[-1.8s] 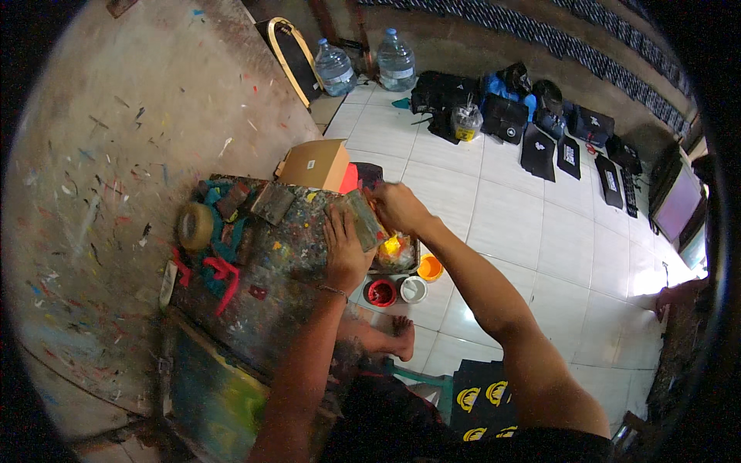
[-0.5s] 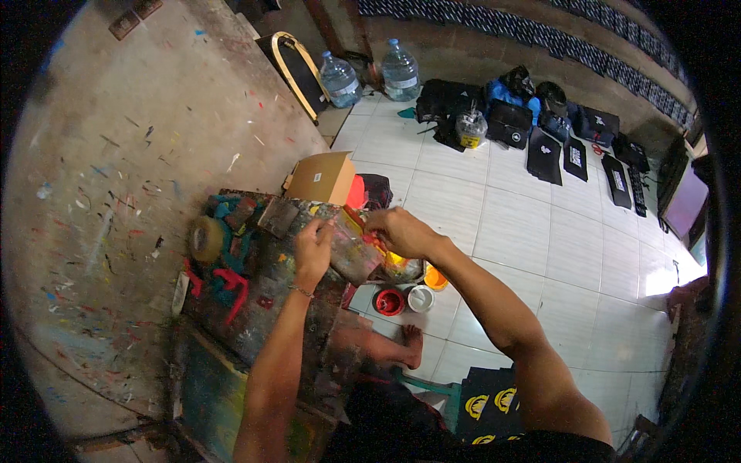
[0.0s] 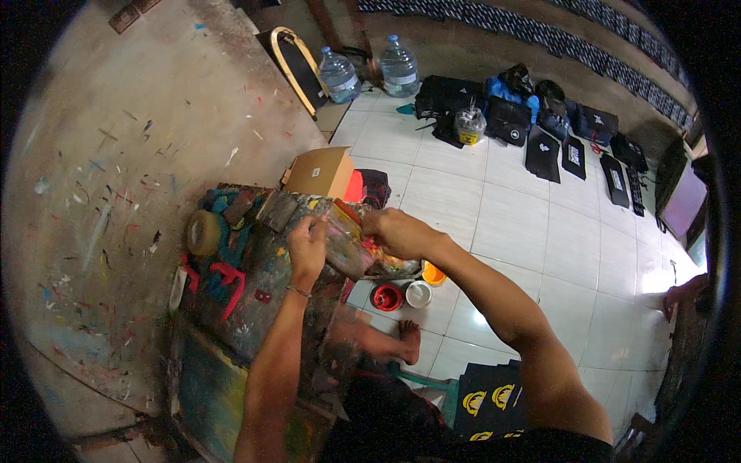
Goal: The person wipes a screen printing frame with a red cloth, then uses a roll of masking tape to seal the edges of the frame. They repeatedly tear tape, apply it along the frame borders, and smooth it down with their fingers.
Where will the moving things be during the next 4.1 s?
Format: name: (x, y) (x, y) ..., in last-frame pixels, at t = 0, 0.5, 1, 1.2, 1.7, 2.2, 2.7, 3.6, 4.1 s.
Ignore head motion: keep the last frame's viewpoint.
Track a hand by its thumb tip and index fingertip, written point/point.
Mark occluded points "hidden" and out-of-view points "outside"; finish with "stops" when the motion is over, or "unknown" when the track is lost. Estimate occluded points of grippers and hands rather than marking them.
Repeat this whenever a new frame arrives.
paint-stained wooden squeegee: (345, 241) (291, 269) (223, 374) (226, 394) (241, 410) (251, 420) (235, 392) (280, 337) (260, 320)
small ink-stained red rag: (370, 244) (399, 242) (376, 200) (381, 292) stops
teal cloth strip: (222, 257) (222, 257) (222, 257) (222, 257) (222, 257) (230, 271) (188, 225) (277, 242) (238, 286)
left hand: (325, 218)/(323, 224) (251, 259)/(258, 260) (183, 377)/(195, 375) (192, 403)/(206, 402) (214, 421)/(228, 418) (227, 432)/(238, 428) (204, 402)/(216, 394) (242, 336)/(255, 336) (221, 298)/(233, 308)
right hand: (379, 239)/(369, 237) (405, 236)/(401, 233) (396, 189)/(394, 190) (408, 221)/(399, 212) (246, 262)/(234, 251) (235, 266)/(227, 259) (174, 194)/(177, 196) (308, 235)/(310, 232) (292, 306)/(266, 300)

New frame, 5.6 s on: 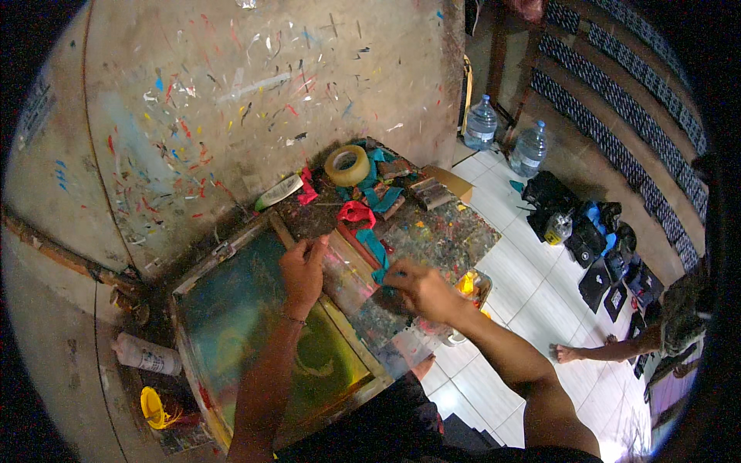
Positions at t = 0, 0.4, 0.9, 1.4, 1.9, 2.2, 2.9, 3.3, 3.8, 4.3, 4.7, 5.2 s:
paint-stained wooden squeegee: (348, 269) (351, 285) (362, 273) (375, 305) (370, 307) (372, 306) (371, 303) (370, 301) (371, 301) (326, 237) (318, 200) (313, 208)
teal cloth strip: (377, 255) (369, 246) (401, 275) (378, 255) (384, 269) (374, 250) (395, 271) (387, 266) (382, 277) (417, 325) (482, 308) (379, 202)
left hand: (327, 238)/(324, 252) (324, 248)/(326, 262) (360, 279)/(350, 270) (369, 332)/(370, 327) (372, 336)/(371, 329) (370, 334)/(368, 324) (371, 328)/(368, 318) (375, 327)/(370, 316) (377, 325)/(373, 318) (316, 235)/(306, 231) (302, 196)/(301, 192) (368, 234)/(358, 220)
right hand: (397, 292)/(381, 275) (384, 289)/(366, 267) (439, 255)/(430, 246) (393, 285)/(384, 279) (405, 329)/(399, 321) (388, 291)/(385, 287) (407, 255)/(401, 247) (396, 274)/(390, 264) (398, 297)/(400, 297) (437, 316)/(430, 311) (495, 298)/(491, 296) (385, 200)/(383, 189)

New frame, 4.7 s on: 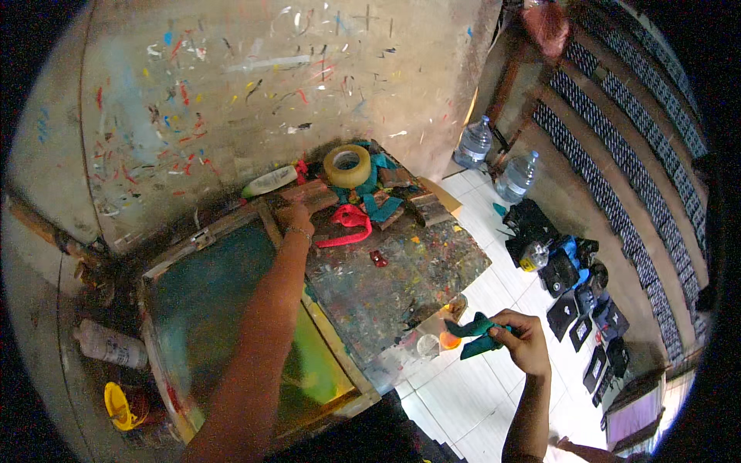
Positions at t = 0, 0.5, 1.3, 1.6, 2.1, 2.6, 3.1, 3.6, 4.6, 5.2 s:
teal cloth strip: (477, 335) (379, 212) (338, 191) stops
bright red cloth strip: (350, 223) (354, 222) (347, 210) (346, 201) (358, 193) stops
yellowish tape roll: (347, 166) (347, 166) (347, 166) (347, 166) (354, 154) (365, 64) (360, 273) (412, 410) (426, 448) (405, 286)
left hand: (294, 190)/(292, 185) (358, 240)/(349, 224) (313, 186)/(307, 180) (222, 281)/(221, 273) (195, 413)/(191, 406) (230, 283)/(236, 276) (324, 286)/(319, 240) (317, 391)/(312, 386) unknown
right hand: (490, 326)/(486, 324) (384, 209)/(382, 197) (335, 179)/(335, 168) (333, 204)/(331, 180) (373, 167)/(362, 151) (387, 92)/(382, 67) (390, 313)/(382, 276) (427, 434)/(429, 403) outside (375, 310)/(377, 284)

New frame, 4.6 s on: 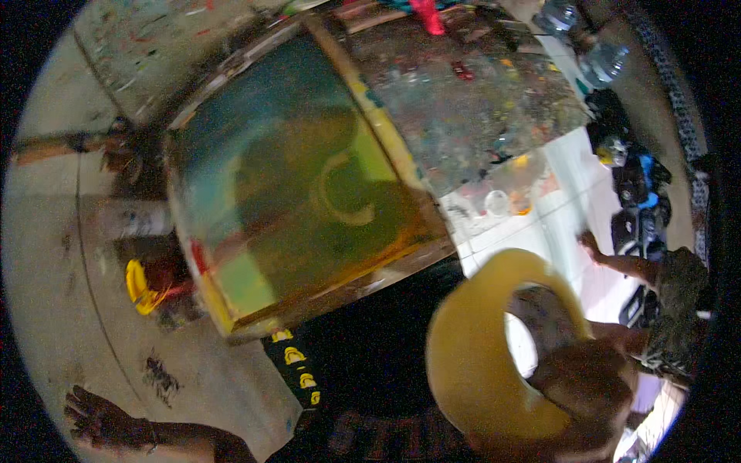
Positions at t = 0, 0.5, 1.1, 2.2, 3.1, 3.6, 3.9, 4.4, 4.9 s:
yellowish tape roll: (509, 345) (492, 112) (482, 120) stops
left hand: (71, 410)/(73, 406) (80, 364)/(68, 340) (76, 317)/(65, 299) (303, 141)/(290, 116) (356, 246)/(304, 185) (353, 241)/(304, 182) (353, 243)/(307, 185) (362, 258)/(330, 195) (306, 128)/(249, 96)
right hand: (495, 394)/(486, 380) (455, 136)/(458, 105) (385, 401)/(347, 378) (380, 342)/(375, 289) (384, 321)/(358, 276) (386, 307)/(360, 277) (394, 300)/(356, 281) (350, 354)/(334, 332) (376, 332)/(359, 318)

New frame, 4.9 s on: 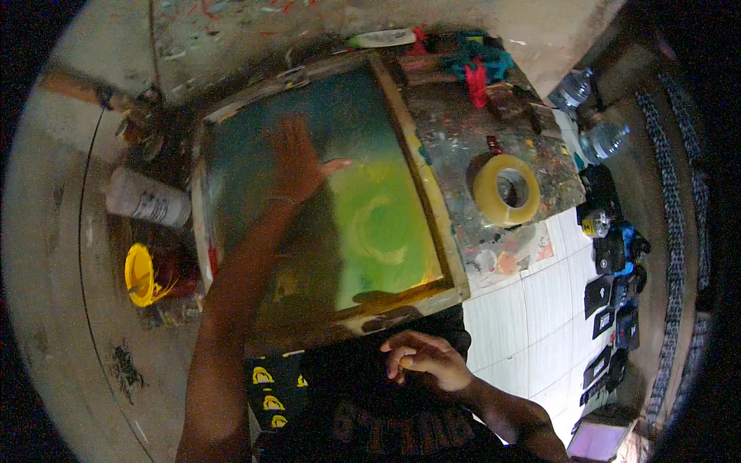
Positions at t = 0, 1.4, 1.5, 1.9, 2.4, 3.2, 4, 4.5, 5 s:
yellowish tape roll: (506, 190) (515, 314) (507, 334) (529, 359) (516, 368) (525, 184) stops
left hand: (345, 160)/(301, 114) (462, 263)/(458, 258) (416, 243)/(408, 238) (128, 325)/(127, 312) (57, 402)/(71, 396) (62, 332)/(61, 289) (317, 151)/(314, 131) (354, 172)/(341, 152) (372, 235)/(335, 179)
right hand: (401, 358)/(382, 345) (500, 349)/(517, 303) (493, 359)/(505, 315) (510, 407)/(505, 385) (498, 407)/(490, 390) (495, 288)/(513, 229) (406, 354)/(405, 303) (409, 348)/(398, 310) (401, 349)/(396, 306)

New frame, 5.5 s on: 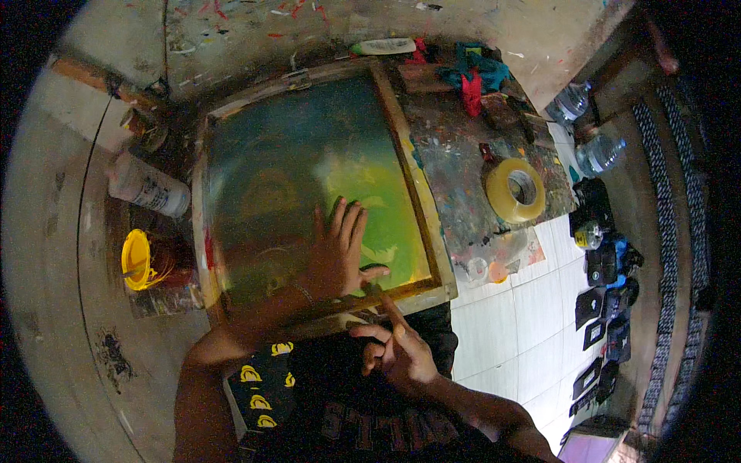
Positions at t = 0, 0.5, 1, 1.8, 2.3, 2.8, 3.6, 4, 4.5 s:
yellowish tape roll: (515, 191) (515, 191) (515, 191) (511, 308) (482, 354) (484, 336) (507, 192) stops
left hand: (384, 267)/(360, 211) (382, 256)/(373, 209) (468, 195)/(481, 149) (397, 206)/(396, 199) (129, 322)/(125, 316) unknown
right hand: (400, 322)/(382, 297) (368, 357)/(357, 320) (494, 243)/(495, 230) (496, 342)/(507, 311) (470, 395)/(446, 353) (453, 421)/(429, 403) (489, 201)/(497, 168) (434, 259)/(438, 264) (416, 262)/(416, 262)

